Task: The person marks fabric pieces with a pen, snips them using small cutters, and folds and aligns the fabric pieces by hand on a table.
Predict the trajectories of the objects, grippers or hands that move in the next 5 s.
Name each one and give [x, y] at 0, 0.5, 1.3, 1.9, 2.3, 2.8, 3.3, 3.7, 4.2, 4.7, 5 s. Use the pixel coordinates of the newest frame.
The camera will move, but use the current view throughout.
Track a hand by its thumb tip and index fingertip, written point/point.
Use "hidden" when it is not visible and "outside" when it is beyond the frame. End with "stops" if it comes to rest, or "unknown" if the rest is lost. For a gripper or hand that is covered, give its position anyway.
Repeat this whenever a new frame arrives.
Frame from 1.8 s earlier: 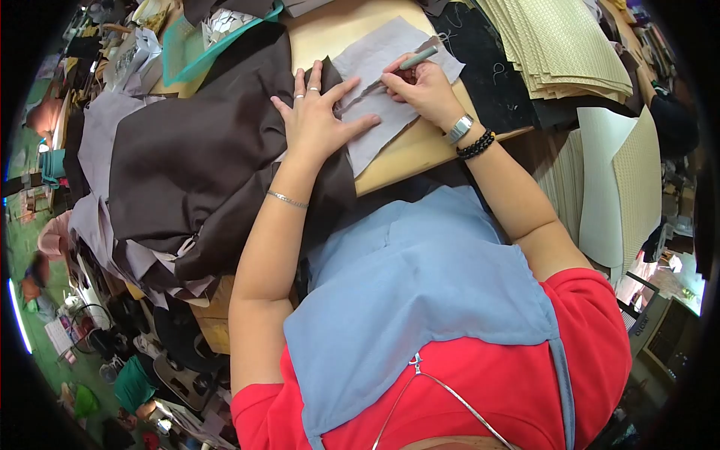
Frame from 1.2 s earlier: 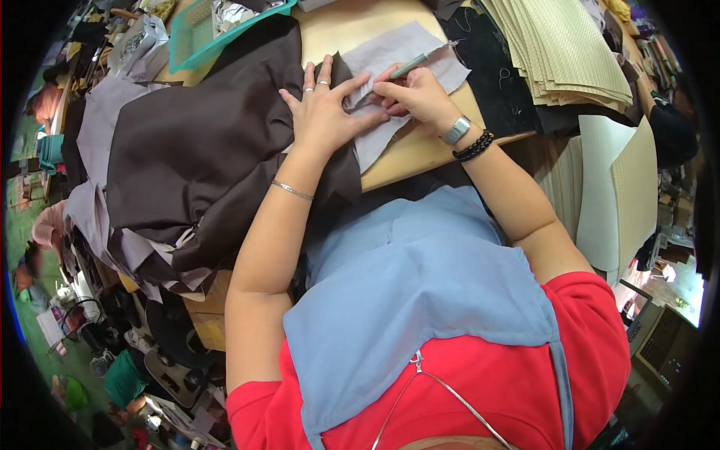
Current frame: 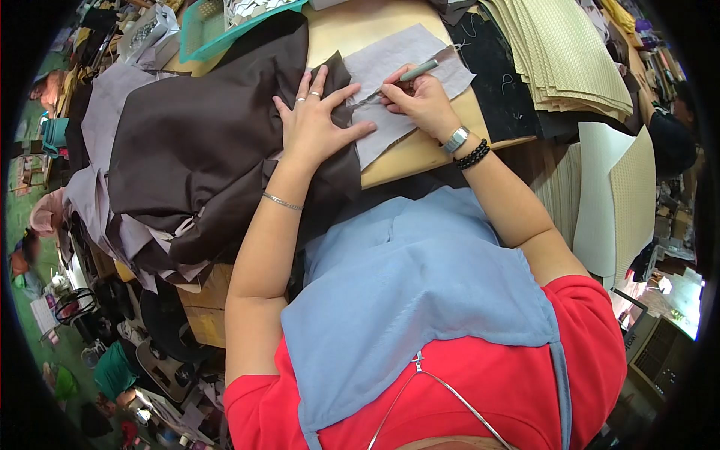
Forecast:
grey-handled pen-like tool: [403, 78] [392, 81] [407, 84] [399, 86] [395, 87] [397, 89] [398, 84] [395, 84] [397, 81] [439, 94] [415, 118]
dark brown fabric piece with lilac lining: [249, 151] [249, 151] [247, 152] [248, 152] [249, 152] [248, 151] [249, 150] [249, 150] [247, 149] [253, 132] [255, 135]
right hand: [382, 86]/[384, 84] [372, 92]/[373, 91] [392, 86]/[392, 85] [381, 92]/[382, 92] [376, 95]/[377, 92] [377, 97]/[379, 94] [381, 92]/[384, 91] [375, 93]/[378, 91] [376, 93]/[377, 90] [409, 94]/[403, 85] [393, 131]/[395, 119]

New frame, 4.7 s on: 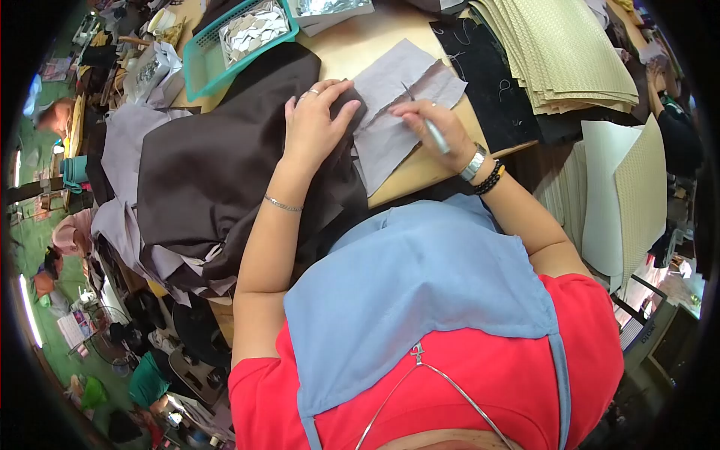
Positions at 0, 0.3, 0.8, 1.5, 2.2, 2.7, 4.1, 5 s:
grey-handled pen-like tool: [429, 121] [409, 144] [413, 148] [422, 146] [474, 51] stops
left hand: [356, 104]/[350, 88] [355, 127]/[356, 120] [352, 134]/[347, 128] [358, 128]/[350, 125] [402, 93]/[398, 91] [395, 93]/[399, 90] [400, 97]/[407, 90] [423, 89]/[424, 68]
right hand: [404, 118]/[397, 109] [393, 153]/[394, 142] [398, 158]/[399, 147] [403, 151]/[407, 137] [434, 100]/[423, 89] [422, 107]/[407, 92] [426, 96]/[422, 82] [435, 83]/[440, 72]

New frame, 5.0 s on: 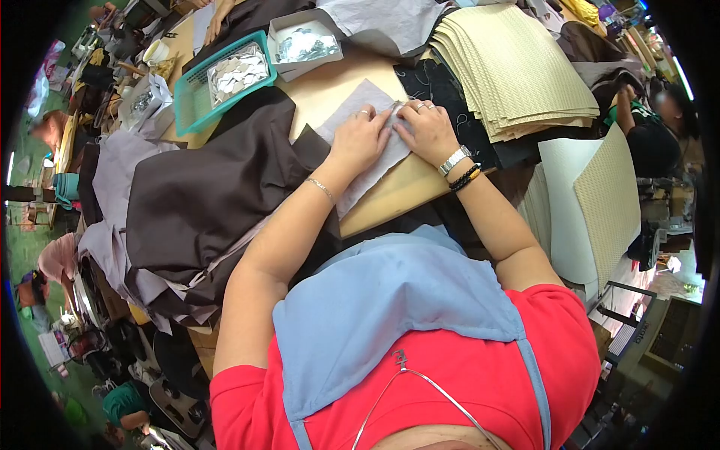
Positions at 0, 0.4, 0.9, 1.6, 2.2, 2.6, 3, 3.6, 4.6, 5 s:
left hand: [388, 132]/[389, 112] [393, 122]/[396, 106] [386, 128]/[390, 115] [358, 162]/[357, 151] [340, 183]/[338, 171] [340, 187]/[335, 171] [335, 193]/[320, 177] [335, 193]/[321, 180] [326, 182]/[315, 178] [332, 184]/[321, 172]
right hand: [398, 126]/[402, 115] [400, 126]/[403, 115] [402, 127]/[397, 110] [402, 129]/[385, 119] [390, 148]/[368, 135] [369, 169]/[347, 156] [359, 177]/[340, 167] [355, 174]/[337, 171] [352, 160]/[349, 152] [347, 175]/[351, 171]

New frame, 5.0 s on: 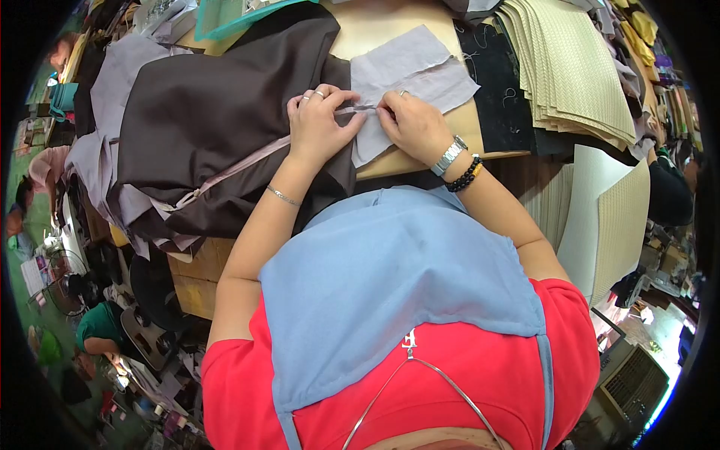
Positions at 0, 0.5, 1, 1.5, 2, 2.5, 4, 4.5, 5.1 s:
grey-handled pen-like tool: hidden hidden hidden hidden [371, 99] [385, 109] [386, 140] [375, 101] [372, 125]
left hand: [362, 117]/[354, 102] [362, 117]/[354, 100] [361, 117]/[353, 98] [362, 117]/[352, 99] [357, 105]/[348, 99] [364, 105]/[350, 96] [356, 85]/[351, 94] [361, 95]/[355, 101] [358, 101]/[351, 103]
right hand: [382, 112]/[388, 109] [373, 109]/[380, 107] [381, 108]/[386, 105] [383, 104]/[386, 99] [369, 111]/[375, 106] [381, 108]/[381, 104] [385, 114]/[376, 113] [361, 104]/[368, 95] [369, 116]/[368, 111]

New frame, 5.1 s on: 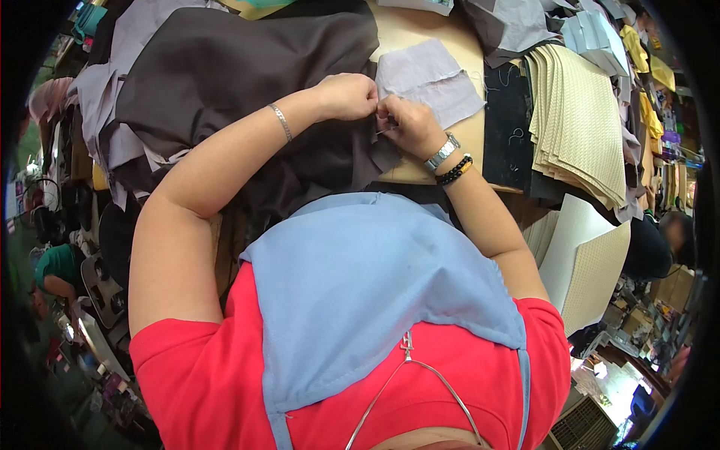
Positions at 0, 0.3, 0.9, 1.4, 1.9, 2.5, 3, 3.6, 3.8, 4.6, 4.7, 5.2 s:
grey-handled pen-like tool: [386, 129] [389, 134] [396, 112] [395, 115] [386, 129] [398, 128] [390, 129] [395, 125] [390, 125] [483, 99] [492, 97] [517, 122]
left hand: [375, 104]/[367, 104] [374, 107]/[369, 107] [379, 101]/[369, 105] [380, 100]/[369, 102] [375, 102]/[370, 103] [378, 106]/[363, 107] [375, 106]/[367, 106] [378, 105]/[369, 105] [376, 104]/[367, 104] [372, 123]/[370, 101] [368, 131]/[367, 103] [364, 134]/[365, 114]
right hand: [382, 121]/[384, 115] [386, 122]/[387, 115] [381, 108]/[389, 105] [382, 112]/[388, 107] [385, 120]/[386, 117] [387, 114]/[391, 113] [388, 116]/[389, 115] [389, 112]/[390, 108] [388, 112]/[386, 110] [423, 99]/[440, 95] [471, 90]/[491, 91] [399, 120]/[397, 109]

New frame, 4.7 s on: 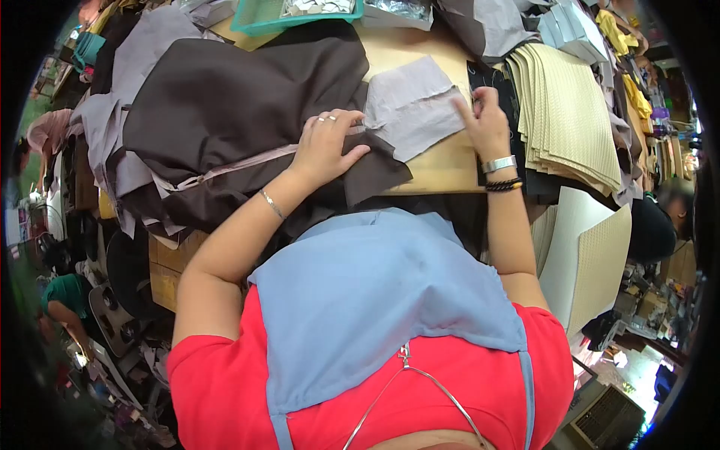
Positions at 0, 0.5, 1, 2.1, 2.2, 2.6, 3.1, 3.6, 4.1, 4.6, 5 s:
grey-handled pen-like tool: [478, 103] [505, 125] stops
left hand: [365, 149]/[361, 122] [361, 151]/[360, 132] [355, 155]/[356, 138] [354, 156]/[356, 139] [355, 155]/[357, 138] [356, 155]/[358, 138] [357, 155]/[363, 136] [358, 156]/[364, 137] [355, 123]/[355, 118] [385, 160]/[388, 147] [338, 115]/[356, 117]
right hand: [457, 99]/[476, 98] [392, 135]/[390, 124] [389, 143]/[374, 131] [389, 145]/[373, 129] [389, 146]/[374, 130] [384, 157]/[368, 135] [391, 149]/[376, 130] [393, 145]/[377, 129] [442, 117]/[445, 103] [445, 124]/[446, 112] [447, 124]/[465, 101]

